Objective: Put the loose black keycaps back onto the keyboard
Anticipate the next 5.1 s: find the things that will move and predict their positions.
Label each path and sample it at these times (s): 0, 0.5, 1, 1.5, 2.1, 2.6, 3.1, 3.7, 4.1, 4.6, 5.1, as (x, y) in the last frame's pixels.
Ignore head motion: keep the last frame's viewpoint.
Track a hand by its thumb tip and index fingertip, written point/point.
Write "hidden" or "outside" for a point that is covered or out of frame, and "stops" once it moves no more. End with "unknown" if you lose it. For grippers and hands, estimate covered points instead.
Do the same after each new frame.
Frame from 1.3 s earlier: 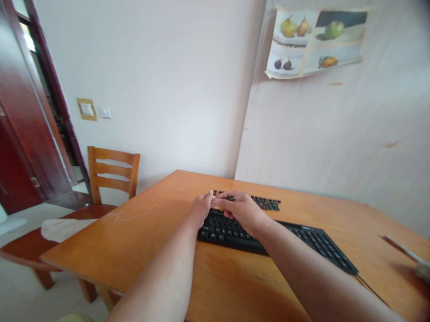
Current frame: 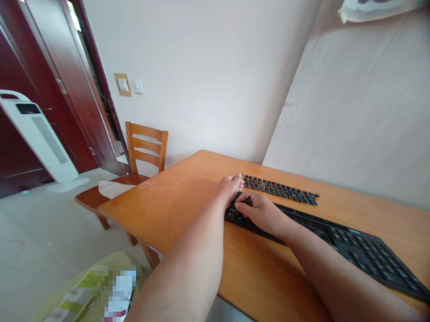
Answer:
wire keycap puller with black handle: (248, 200) (250, 199) (253, 200) (254, 199) (262, 194) (255, 197) (247, 209) (262, 195) (266, 190) (269, 184) (268, 188)
wide black keycap: hidden hidden hidden hidden hidden hidden (232, 208) (243, 192) (251, 189) stops
left hand: (241, 173)/(244, 183) (242, 175)/(245, 185) (243, 176)/(246, 185) (243, 176)/(245, 185) (243, 177)/(245, 186) (245, 177)/(244, 187) (245, 177)/(245, 185) (247, 175)/(246, 183) (254, 180)/(251, 185) (252, 179)/(249, 184) (247, 184)/(248, 181)
right hand: (237, 206)/(238, 209) (239, 203)/(242, 206) (241, 199)/(246, 209) (242, 198)/(246, 206) (250, 191)/(252, 196) (246, 196)/(243, 200) (242, 211)/(241, 213) (253, 193)/(252, 199) (257, 189)/(258, 196) (259, 185)/(256, 195) (256, 189)/(255, 189)

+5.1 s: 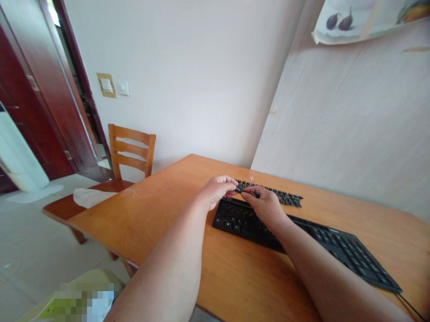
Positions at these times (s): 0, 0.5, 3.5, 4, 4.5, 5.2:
wire keycap puller with black handle: (255, 192) (255, 192) (240, 186) (248, 188) (269, 196) (300, 217)
wide black keycap: (239, 191) (240, 190) (229, 194) stops
left hand: (236, 189)/(236, 186) (227, 182)/(227, 183) unknown
right hand: (244, 194)/(244, 194) (246, 193)/(245, 193) (234, 190)/(235, 195) (240, 190)/(242, 198) (262, 199)/(264, 208) (289, 226)/(286, 232)

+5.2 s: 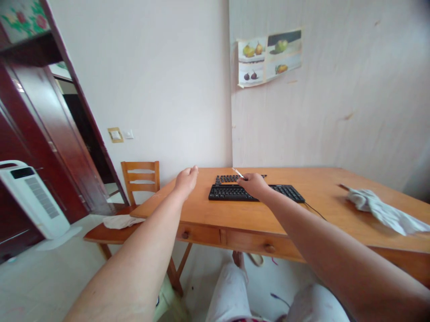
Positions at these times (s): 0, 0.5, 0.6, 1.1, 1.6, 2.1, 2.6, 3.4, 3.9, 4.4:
wire keycap puller with black handle: (243, 177) (252, 179) (251, 177) (257, 181) (254, 180) (247, 180) (226, 177) (224, 183) (223, 184) (224, 186)
left hand: (196, 167)/(198, 176) (186, 161)/(188, 172) (187, 160)/(188, 170) (205, 179)/(208, 187) (205, 180)/(209, 186) (206, 171)/(210, 177) (211, 173)/(215, 180) stops
right hand: (239, 182)/(240, 187) (245, 184)/(247, 189) (246, 183)/(249, 188) (250, 181)/(254, 189) (252, 176)/(248, 181) (244, 173)/(244, 178) (222, 178)/(223, 181) (221, 186)/(221, 189) (220, 188)/(221, 190) (218, 190)/(221, 192)

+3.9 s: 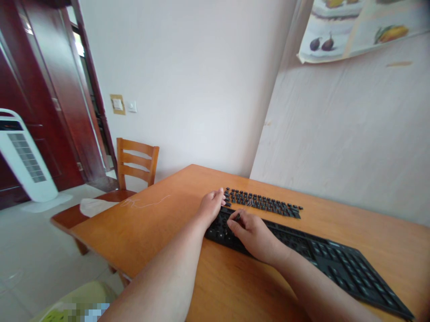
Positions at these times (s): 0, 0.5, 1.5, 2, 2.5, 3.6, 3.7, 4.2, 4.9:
wire keycap puller with black handle: (238, 217) (239, 220) (242, 218) (251, 212) (257, 207) (254, 211) (254, 212) (258, 208) (246, 199)
small black keycap: hidden hidden (228, 232) (234, 226) (239, 204) (242, 204) (241, 205) (246, 207) (238, 206)
left hand: (222, 189)/(225, 200) (222, 189)/(225, 200) (223, 190)/(225, 200) (224, 190)/(225, 200) (240, 202)/(239, 206) (241, 203)/(240, 203) (240, 203)/(241, 203) (232, 194)/(232, 196) (218, 184)/(227, 192)
right hand: (231, 223)/(231, 225) (227, 225)/(231, 228) (231, 216)/(235, 224) (240, 208)/(242, 217) (249, 202)/(248, 205) (244, 208)/(242, 205) (244, 209)/(242, 207) (249, 207)/(248, 205) (242, 207)/(241, 206)

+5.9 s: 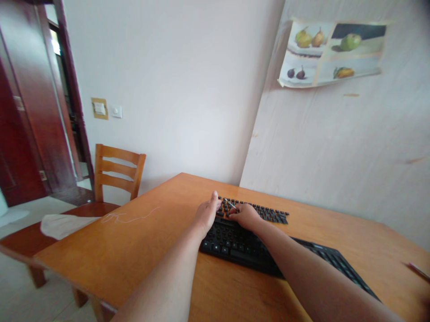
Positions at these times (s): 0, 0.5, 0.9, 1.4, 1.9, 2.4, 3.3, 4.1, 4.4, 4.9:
wire keycap puller with black handle: (235, 208) (248, 208) (251, 213) (241, 224) (237, 226) (239, 225) (253, 215) (253, 215) (256, 210) (247, 218)
small black keycap: hidden hidden hidden hidden hidden (230, 244) (236, 227) (235, 217) stops
left hand: (215, 194)/(223, 203) (217, 192)/(226, 200) (225, 197)/(232, 208) (225, 198)/(233, 209) (226, 198)/(233, 209) (227, 199)/(232, 209) (230, 201)/(233, 209) (235, 216)/(233, 215) (235, 215)/(233, 214) (236, 213)/(233, 210)
right hand: (231, 218)/(231, 216) (249, 197)/(241, 205) (241, 213)/(241, 219) (234, 237)/(232, 233) (229, 237)/(230, 236) (226, 223)/(233, 237) (245, 207)/(244, 218) (244, 208)/(243, 217) (250, 205)/(244, 210) (238, 219)/(234, 215)

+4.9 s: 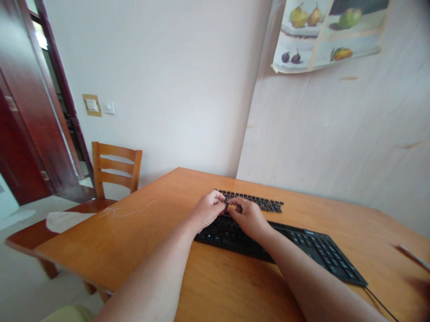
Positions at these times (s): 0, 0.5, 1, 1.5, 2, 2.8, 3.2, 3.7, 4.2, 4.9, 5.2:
wire keycap puller with black handle: (239, 208) (240, 202) (234, 201) (235, 202) (235, 202) (253, 199) (244, 206) (235, 216) (232, 218) (235, 217) (240, 213)
left hand: (228, 204)/(226, 201) (216, 200)/(217, 197) (217, 205)/(218, 200) (217, 205)/(218, 201) (216, 205)/(218, 201) (217, 205)/(219, 202) stops
right hand: (230, 209)/(227, 206) (235, 206)/(235, 207) (232, 208)/(233, 208) (231, 209)/(231, 209) (231, 210)/(230, 209) (250, 190)/(245, 204) (233, 210)/(234, 211) (225, 224)/(229, 225) (223, 226)/(227, 230) (221, 217)/(230, 230) (228, 208)/(232, 222)

